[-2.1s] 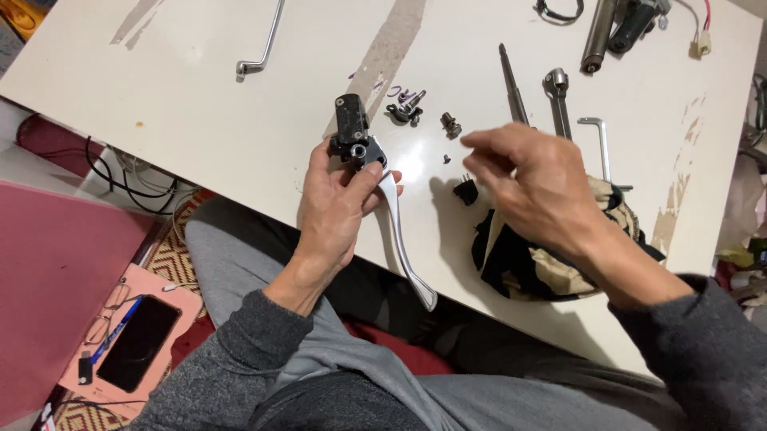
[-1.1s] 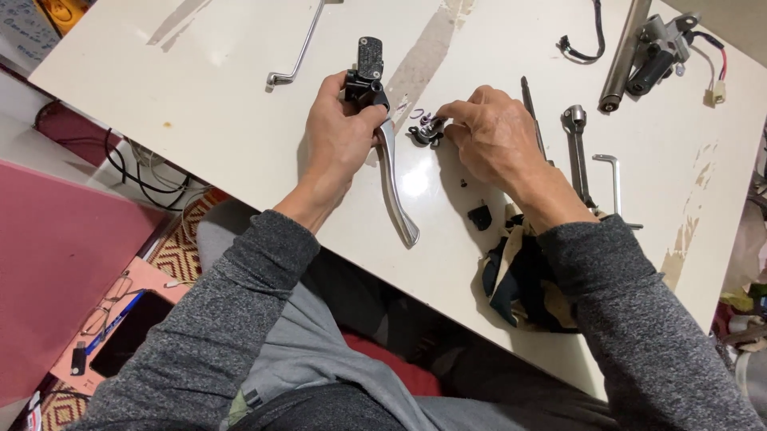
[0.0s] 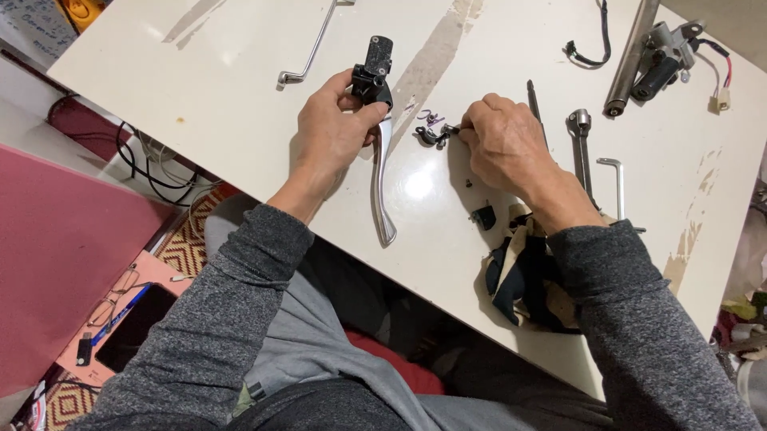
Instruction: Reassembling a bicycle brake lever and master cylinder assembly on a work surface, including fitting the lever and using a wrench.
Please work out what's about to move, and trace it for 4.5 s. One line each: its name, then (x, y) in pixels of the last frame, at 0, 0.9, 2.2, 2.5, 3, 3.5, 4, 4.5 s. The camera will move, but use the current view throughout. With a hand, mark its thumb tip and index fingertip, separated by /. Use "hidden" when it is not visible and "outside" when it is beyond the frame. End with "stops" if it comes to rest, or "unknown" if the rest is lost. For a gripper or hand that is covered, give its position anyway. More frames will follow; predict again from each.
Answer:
black master cylinder: (374, 69) (368, 66) (376, 69) (377, 73) (374, 90) stops
silver brake lever: (380, 174) (391, 147) (443, 157) (468, 166) (469, 216) (459, 220) (447, 257) (498, 275)
silver pivot bolt: (452, 129) (456, 146) stops
black and beige striped rag: (530, 275) (530, 275) (530, 275) (530, 275) (530, 275) (530, 275) (558, 272) (568, 259)
left hand: (381, 110)/(367, 73) (381, 93)/(364, 91) (380, 93)/(360, 90) (379, 99)/(358, 93) (469, 206)/(474, 194) (455, 209)/(468, 206) (460, 226)/(470, 232) (513, 264)/(515, 273)
right hand: (469, 130)/(469, 133) (391, 185)/(399, 140) (464, 191)/(447, 135) (482, 219)/(479, 155) (481, 256)/(472, 208) (473, 287)/(468, 224) (544, 306)/(542, 290) (582, 258)/(574, 248)

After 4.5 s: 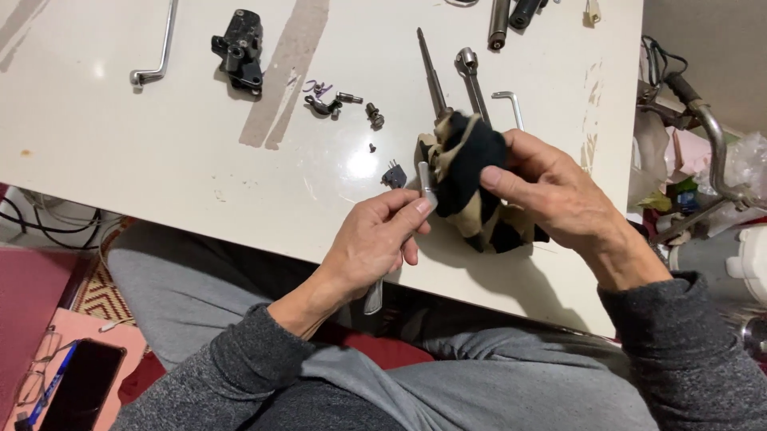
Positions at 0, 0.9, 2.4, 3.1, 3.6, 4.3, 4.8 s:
silver brake lever: (413, 213) (418, 221) (426, 209) (436, 200) (439, 203) (423, 231) (407, 199)
black and beige striped rag: (473, 180) (468, 212) (457, 184) (461, 173) (484, 175) (473, 173) (453, 177)
wooden-handled screwdriver: (440, 105) (451, 106) (443, 67) stops
left hand: (423, 198)/(431, 208) (453, 234)/(440, 238) (435, 218)/(432, 249) (445, 212)/(442, 214) (445, 223)/(445, 213) (435, 202)/(464, 214) (404, 176)/(428, 188)
right hand: (484, 175)/(476, 168) (480, 167)/(486, 136) (464, 205)/(447, 158) (483, 154)/(472, 139) (480, 144)/(481, 148) (487, 164)/(478, 142) (432, 210)/(430, 149)

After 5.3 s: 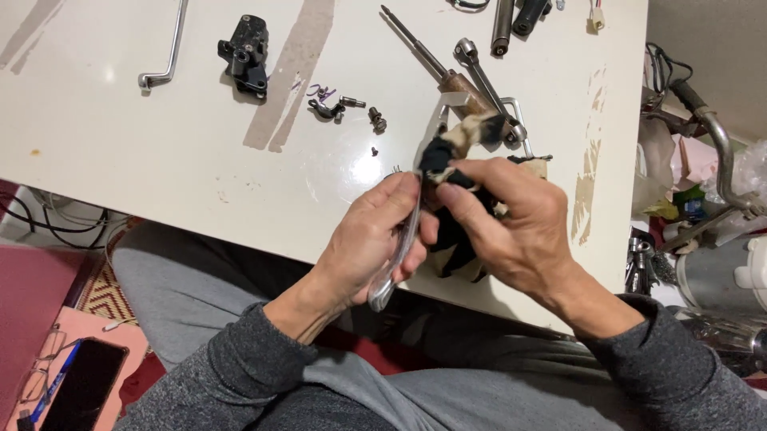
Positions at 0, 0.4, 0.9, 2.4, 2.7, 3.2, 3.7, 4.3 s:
silver brake lever: (415, 210) (414, 204) (417, 207) (415, 201) (433, 200) stops
black and beige striped rag: (461, 180) (463, 199) (462, 205) (469, 192) (446, 170) (482, 184) (490, 190) (478, 211)
left hand: (406, 178)/(430, 196) (402, 184)/(432, 200) (406, 189)/(432, 205) (409, 184)/(434, 198) (431, 213)/(438, 233) (432, 218)/(445, 229) stops
right hand: (446, 193)/(440, 177) (470, 171)/(466, 156) (463, 171)/(462, 154) (498, 153)/(496, 141) (452, 186)/(450, 169) (520, 131)/(514, 119) (528, 120)/(505, 143) (490, 161)/(478, 169)

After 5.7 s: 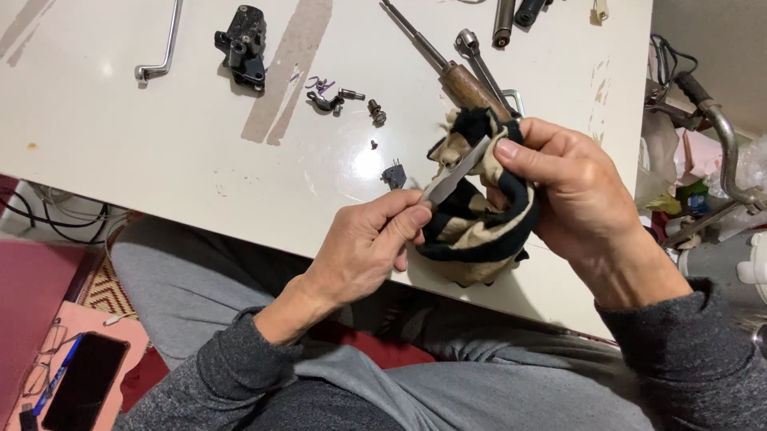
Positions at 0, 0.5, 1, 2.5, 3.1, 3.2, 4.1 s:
silver brake lever: (431, 199) (438, 201) (408, 202) (409, 204) (431, 153) (411, 211) (414, 203)
black and beige striped rag: (477, 204) (481, 203) (480, 200) (454, 198) (440, 225) (444, 213) (444, 206)
left hand: (424, 217)/(440, 208) (430, 220)/(449, 221) (409, 199)/(435, 211) (421, 221)/(426, 200) (424, 231)/(426, 229) (426, 230)/(436, 220) (426, 231)/(436, 206)
right hand: (502, 148)/(498, 153) (500, 152)/(503, 156) (516, 137)/(513, 138) (461, 185)/(451, 176) (450, 205)/(416, 193) (453, 179)/(425, 162) (450, 173)/(444, 161)

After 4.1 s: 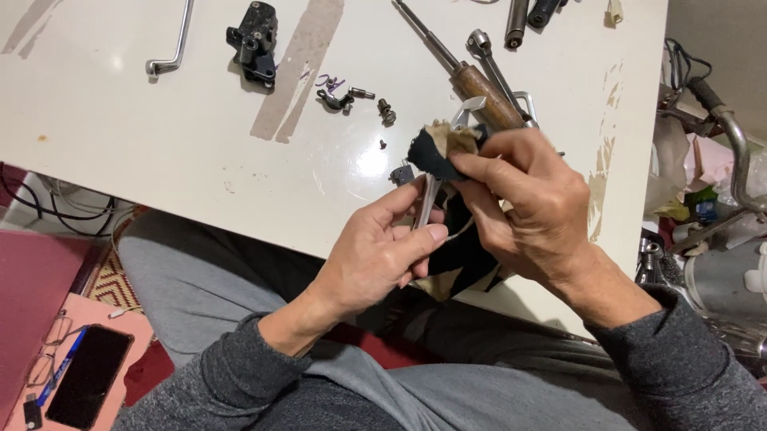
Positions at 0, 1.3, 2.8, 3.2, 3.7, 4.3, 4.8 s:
black and beige striped rag: (455, 210) (479, 218) (488, 214) (476, 223) (477, 223) (473, 233) (479, 224)
left hand: (437, 234)/(446, 209) (449, 241)/(465, 205) (440, 234)/(447, 178) (439, 233)/(447, 181) (438, 232)/(444, 178) (447, 241)/(452, 189) (446, 246)/(444, 188)
right hand: (462, 177)/(457, 164) (481, 171)/(477, 147) (527, 139)/(515, 118) (488, 162)/(483, 131) (485, 158)/(479, 142) (475, 167)/(483, 160) (494, 146)/(496, 117)

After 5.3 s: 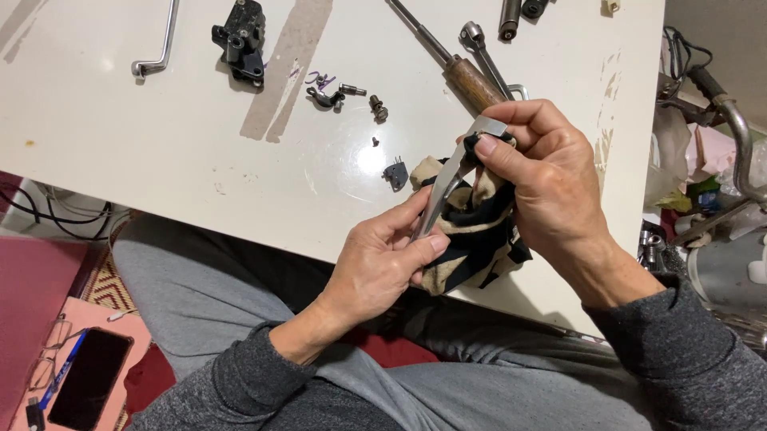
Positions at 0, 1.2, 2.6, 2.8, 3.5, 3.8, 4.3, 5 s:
silver brake lever: (433, 206) (415, 204) (432, 211) (435, 212) (407, 202) (410, 205) (419, 211) (421, 204)
black and beige striped rag: (471, 221) (468, 222) (468, 218) (468, 218) (470, 218) (467, 216) (456, 223) (456, 225)
left hand: (439, 246)/(441, 185) (407, 199)/(438, 195) (422, 212)/(454, 209) (428, 215)/(458, 210) (398, 199)/(434, 196) (401, 197)/(436, 198) (413, 208)/(443, 203) (423, 208)/(444, 204)
right hand: (484, 147)/(488, 114) (480, 163)/(472, 133) (473, 146)/(484, 125) (472, 137)/(489, 123) (492, 142)/(490, 129) (481, 146)/(479, 128) (456, 152)/(461, 141) (462, 149)/(462, 138)

